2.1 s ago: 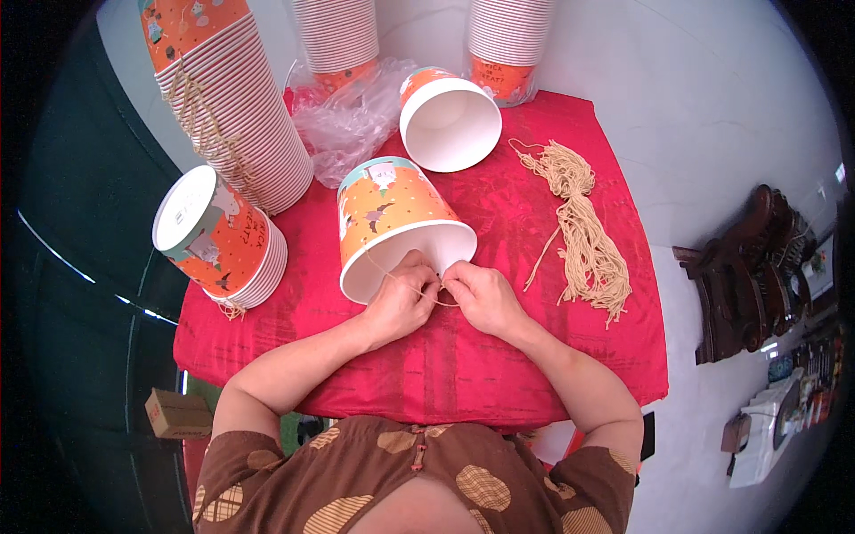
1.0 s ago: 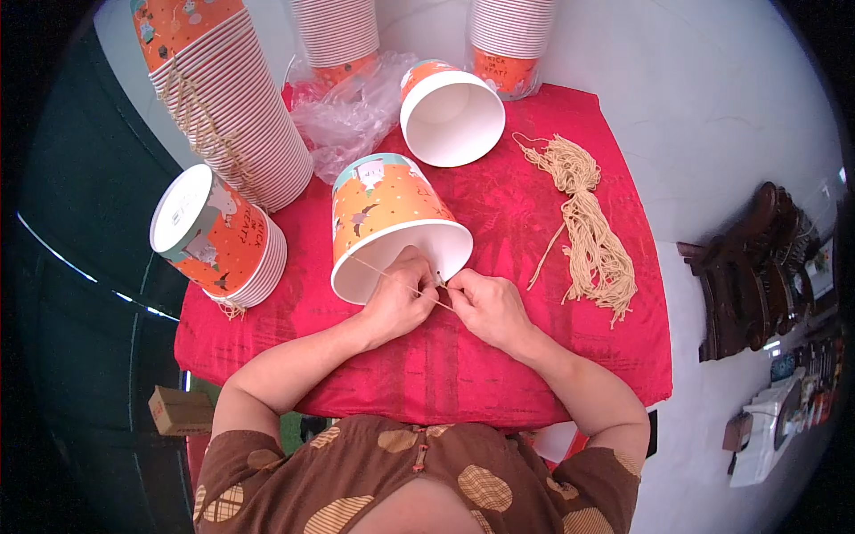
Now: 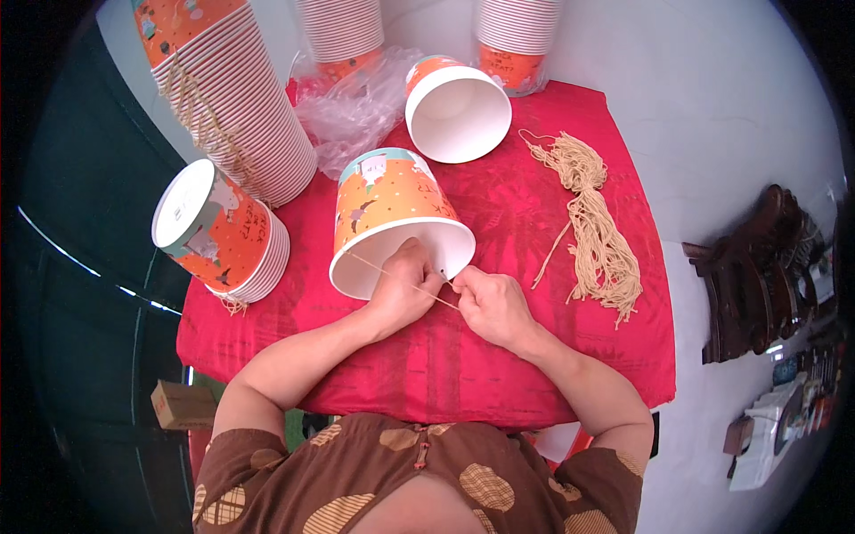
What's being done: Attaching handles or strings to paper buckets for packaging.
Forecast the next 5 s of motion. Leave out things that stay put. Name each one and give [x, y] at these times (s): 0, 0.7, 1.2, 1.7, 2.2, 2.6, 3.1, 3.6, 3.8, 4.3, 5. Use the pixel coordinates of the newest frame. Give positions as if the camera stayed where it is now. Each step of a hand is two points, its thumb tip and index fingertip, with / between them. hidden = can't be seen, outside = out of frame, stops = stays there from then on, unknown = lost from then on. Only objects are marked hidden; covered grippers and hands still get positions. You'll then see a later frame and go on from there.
orange Halloween paper bucket: [397, 220] [402, 214] [462, 186] [458, 200] [439, 210] [420, 204] [450, 229] [447, 232] [448, 233] [430, 220] [437, 212]
beige twine handle string: [417, 287] [456, 292] [495, 263] [486, 259] [466, 278] [451, 300] [438, 311] [436, 315] [435, 315] [438, 308] [452, 290]
left hand: [431, 272]/[422, 275] [440, 277]/[434, 276] [444, 324]/[441, 320] [378, 214]/[416, 212] [383, 217]/[421, 202] [385, 219]/[402, 196] [423, 254]/[403, 208] [417, 252]/[420, 216] [417, 254]/[424, 220] [422, 258]/[375, 205] [404, 238]/[357, 191]
right hand: [468, 289]/[462, 285] [460, 263]/[465, 280] [506, 234]/[501, 252] [527, 220]/[523, 233] [517, 230]/[514, 227] [477, 265]/[478, 247] [435, 317]/[432, 305] [433, 319]/[433, 310] [435, 320]/[434, 312] [438, 312]/[436, 306] [452, 295]/[447, 283]

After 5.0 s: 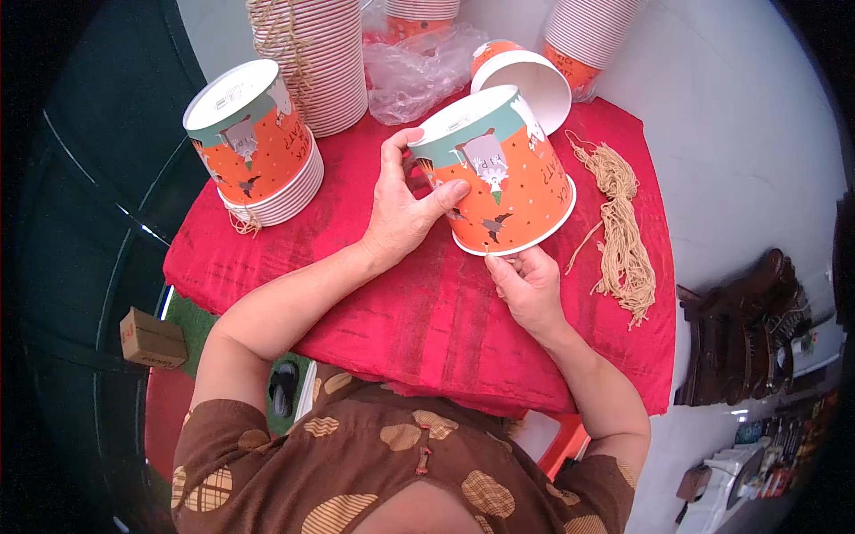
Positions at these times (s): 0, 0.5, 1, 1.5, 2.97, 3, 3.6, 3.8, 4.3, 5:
orange Halloween paper bucket: [497, 172] [501, 168] [502, 163] [501, 157] [497, 155] [497, 155] [515, 165] [528, 161] [506, 164] [494, 171]
beige twine handle string: [489, 255] [497, 251] [510, 243] [518, 238] [515, 236] [515, 236] [508, 263] [516, 254] [542, 227] [540, 228]
left hand: [465, 184]/[420, 132] [462, 183]/[424, 138] [456, 181]/[426, 142] [456, 183]/[428, 146] [450, 175]/[422, 146] [448, 173]/[420, 144] [444, 178]/[425, 130] [444, 173]/[425, 126] [426, 151]/[428, 142] [421, 154]/[419, 146]
right hand: [488, 260]/[485, 247] [498, 252]/[495, 254] [508, 243]/[511, 255] [515, 237]/[517, 251] [515, 239]/[512, 250] [518, 239]/[514, 249] [550, 233]/[536, 233] [524, 244]/[523, 239] [509, 254]/[508, 234] [591, 214]/[561, 206]

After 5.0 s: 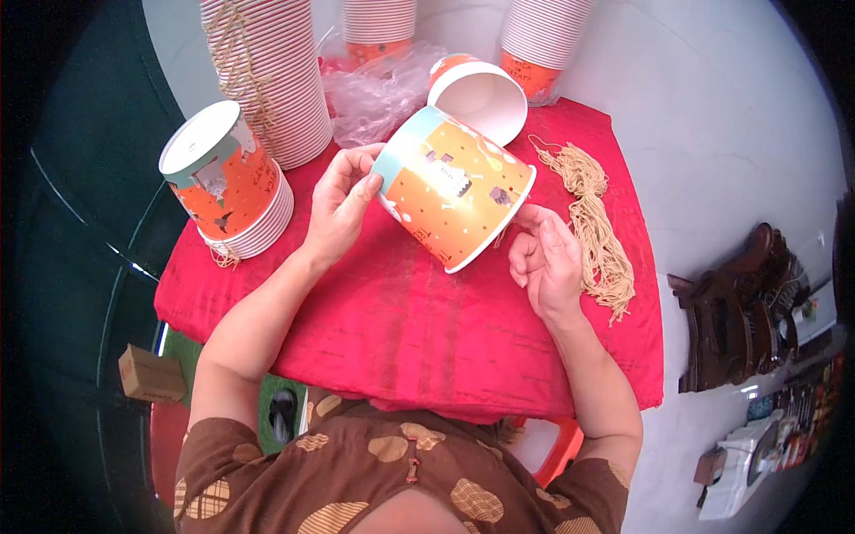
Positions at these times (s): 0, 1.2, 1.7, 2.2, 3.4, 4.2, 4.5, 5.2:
orange Halloween paper bucket: [450, 186] [457, 194] [450, 180] [466, 179] [463, 189] [463, 193] [467, 194] [485, 202]
beige twine handle string: [502, 236] [522, 241] [514, 238] [526, 235] [489, 257] [482, 265] [483, 267] [502, 265]
left hand: [378, 178]/[375, 169] [389, 189]/[382, 170] [391, 195]/[377, 177] [398, 203]/[385, 183] [446, 277]/[445, 271] [432, 280]/[428, 276] [429, 283]/[419, 283] [426, 280]/[417, 281]
right hand: [551, 216]/[521, 212] [511, 246]/[521, 266] [513, 239]/[513, 255] [517, 240]/[520, 246] [463, 277]/[471, 276] [468, 291]/[461, 280] [463, 294]/[459, 287] [456, 298]/[454, 292]

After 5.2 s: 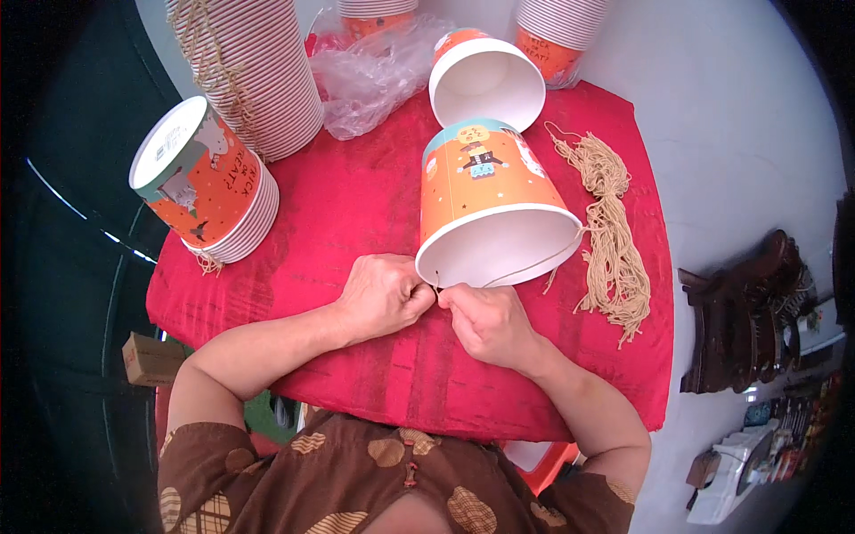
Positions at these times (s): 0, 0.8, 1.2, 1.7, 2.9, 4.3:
orange Halloween paper bucket: [492, 203] [499, 202] [506, 201] [506, 179] [458, 191] [461, 189]
beige twine handle string: [508, 276] [545, 287] [547, 284] [536, 245] [510, 264] [496, 268]
left hand: [422, 288]/[412, 289] [430, 284]/[429, 281] [434, 288]/[428, 287] [434, 261]/[425, 261] [388, 197]/[381, 200] [387, 203]/[379, 199]
right hand: [455, 310]/[453, 305] [468, 289]/[471, 270] [467, 283]/[465, 261] [523, 250]/[526, 250] [543, 250]/[522, 242] [503, 266]/[513, 269]

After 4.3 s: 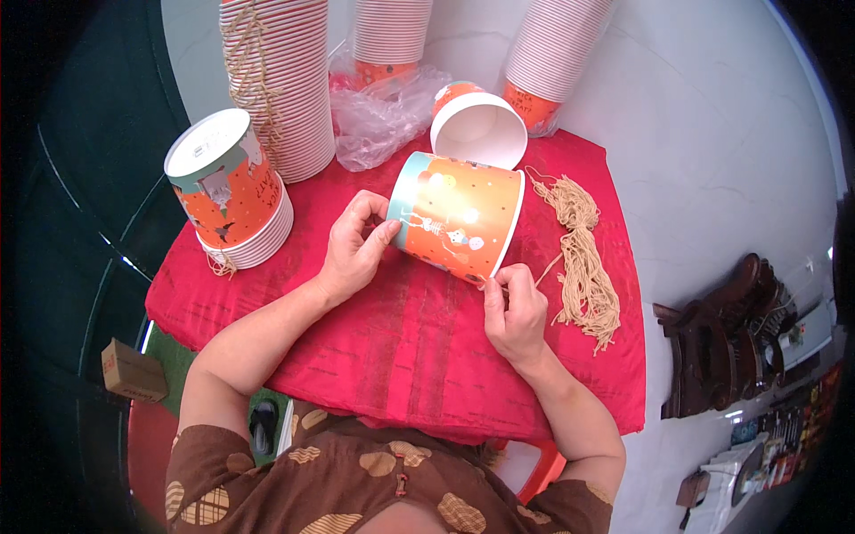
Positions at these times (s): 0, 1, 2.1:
beige twine handle string: [485, 283] [470, 304] [538, 268]
right hand: [490, 281]/[499, 283] [465, 308]/[476, 285] [466, 302]/[468, 289]

